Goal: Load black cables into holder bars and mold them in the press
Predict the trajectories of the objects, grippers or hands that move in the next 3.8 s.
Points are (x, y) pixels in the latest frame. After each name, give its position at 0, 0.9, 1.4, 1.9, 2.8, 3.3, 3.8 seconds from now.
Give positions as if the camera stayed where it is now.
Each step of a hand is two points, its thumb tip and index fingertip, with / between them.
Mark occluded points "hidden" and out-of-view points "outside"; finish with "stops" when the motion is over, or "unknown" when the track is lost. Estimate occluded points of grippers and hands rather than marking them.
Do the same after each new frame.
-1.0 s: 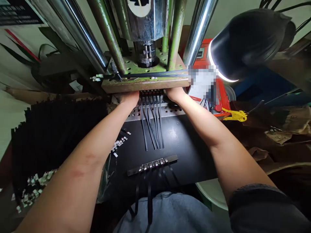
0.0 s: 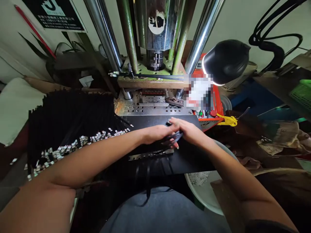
slotted metal holder bar: (152, 154) (152, 155) (155, 96) (156, 94) (153, 95) hidden hidden
bunch of black cables: (171, 138) (176, 118) stops
bunch of black cables: (150, 172) (146, 172) (158, 126) (157, 122) stops
left hand: (179, 128)/(176, 142) (131, 164)/(133, 159) (141, 100)/(143, 97) (149, 97)/(152, 92) (118, 196)/(125, 195) (117, 184)/(125, 185) (116, 195)/(121, 191)
right hand: (181, 128)/(173, 121) (179, 136)/(175, 125) (169, 96)/(164, 93) (164, 95)/(160, 91) (190, 185)/(187, 192) unknown

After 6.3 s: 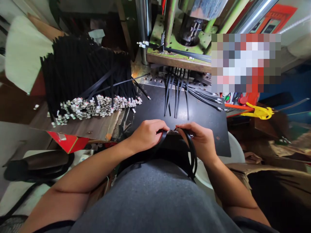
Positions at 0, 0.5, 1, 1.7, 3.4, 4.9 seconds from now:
bunch of black cables: (187, 149) (182, 153) (178, 151) (176, 148) (170, 148) (170, 148)
bundle of black cables with silver plugs: (179, 52) (179, 52) (179, 52) (179, 52) (189, 22) (187, 21)
left hand: (165, 131)/(169, 132) (167, 137)/(168, 139) (168, 138)/(170, 139) (161, 134)/(165, 135) outside (104, 135)/(118, 133)
right hand: (180, 131)/(178, 128) (185, 137)/(177, 136) (185, 137)/(176, 138) (187, 137)/(181, 138) (245, 35)/(248, 24) (113, 103)/(124, 99)

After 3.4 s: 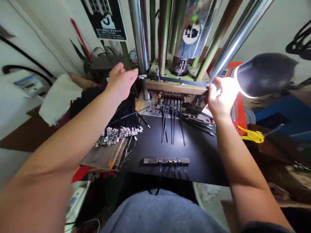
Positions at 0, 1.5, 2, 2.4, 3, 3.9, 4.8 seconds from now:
slotted metal holder bar: (171, 96) (171, 96) (171, 96) (171, 96) (171, 96) (175, 96) (196, 138)
bunch of black cables: (171, 121) (171, 121) (171, 121) (171, 121) (171, 121) (170, 125) (182, 113)
bunch of black cables: (169, 174) (169, 174) (169, 178) (171, 180) (162, 176) (175, 120) (175, 120)
left hand: (137, 74)/(134, 69) (111, 163)/(123, 161) (150, 165)/(155, 165) (153, 162)/(158, 163) (155, 162)/(159, 161) (162, 100)/(165, 98) (166, 131)/(170, 120)
right hand: (211, 87)/(212, 80) (121, 134)/(130, 130) (201, 135)/(198, 143) (175, 162)/(171, 165) (166, 166)/(165, 172) (189, 101)/(186, 101) (198, 132)/(193, 119)

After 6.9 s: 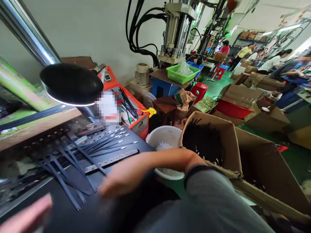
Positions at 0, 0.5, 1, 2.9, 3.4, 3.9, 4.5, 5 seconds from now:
slotted metal holder bar: (112, 161) (112, 161) (112, 161) (112, 161) (113, 211) (107, 220) (99, 232) (98, 232)

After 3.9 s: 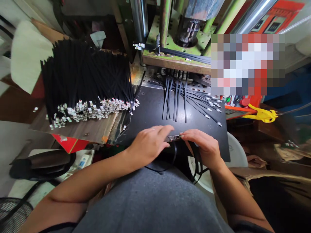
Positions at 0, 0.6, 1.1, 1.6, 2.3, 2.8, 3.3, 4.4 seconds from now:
slotted metal holder bar: (175, 60) (175, 60) (175, 60) (175, 60) (175, 60) (175, 60) (175, 60) (176, 70)
bunch of black cables: (190, 157) (187, 158) (188, 159) (189, 157) (185, 156) (186, 154) (185, 160) (170, 159)
left hand: (165, 139)/(168, 131) (116, 135)/(120, 129) (160, 141)/(161, 143) (168, 139)/(170, 142) (133, 105)/(140, 108) (123, 137)/(134, 129) (146, 135)/(150, 136) unknown
right hand: (187, 141)/(181, 140) (187, 146)/(178, 145) (187, 140)/(183, 140) (192, 139)/(188, 136) (194, 140)/(186, 138) (179, 54)/(178, 54) (205, 133)/(205, 127) (196, 46)/(192, 50)

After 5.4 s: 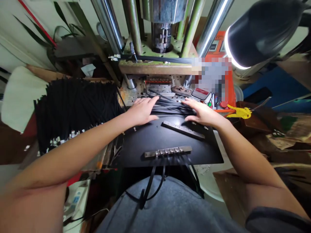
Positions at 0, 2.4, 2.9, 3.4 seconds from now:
bunch of black cables: (169, 106) (179, 113) stops
left hand: (158, 120)/(160, 104) (136, 156)/(149, 157) unknown
right hand: (187, 112)/(184, 100) (192, 172)/(182, 175) unknown

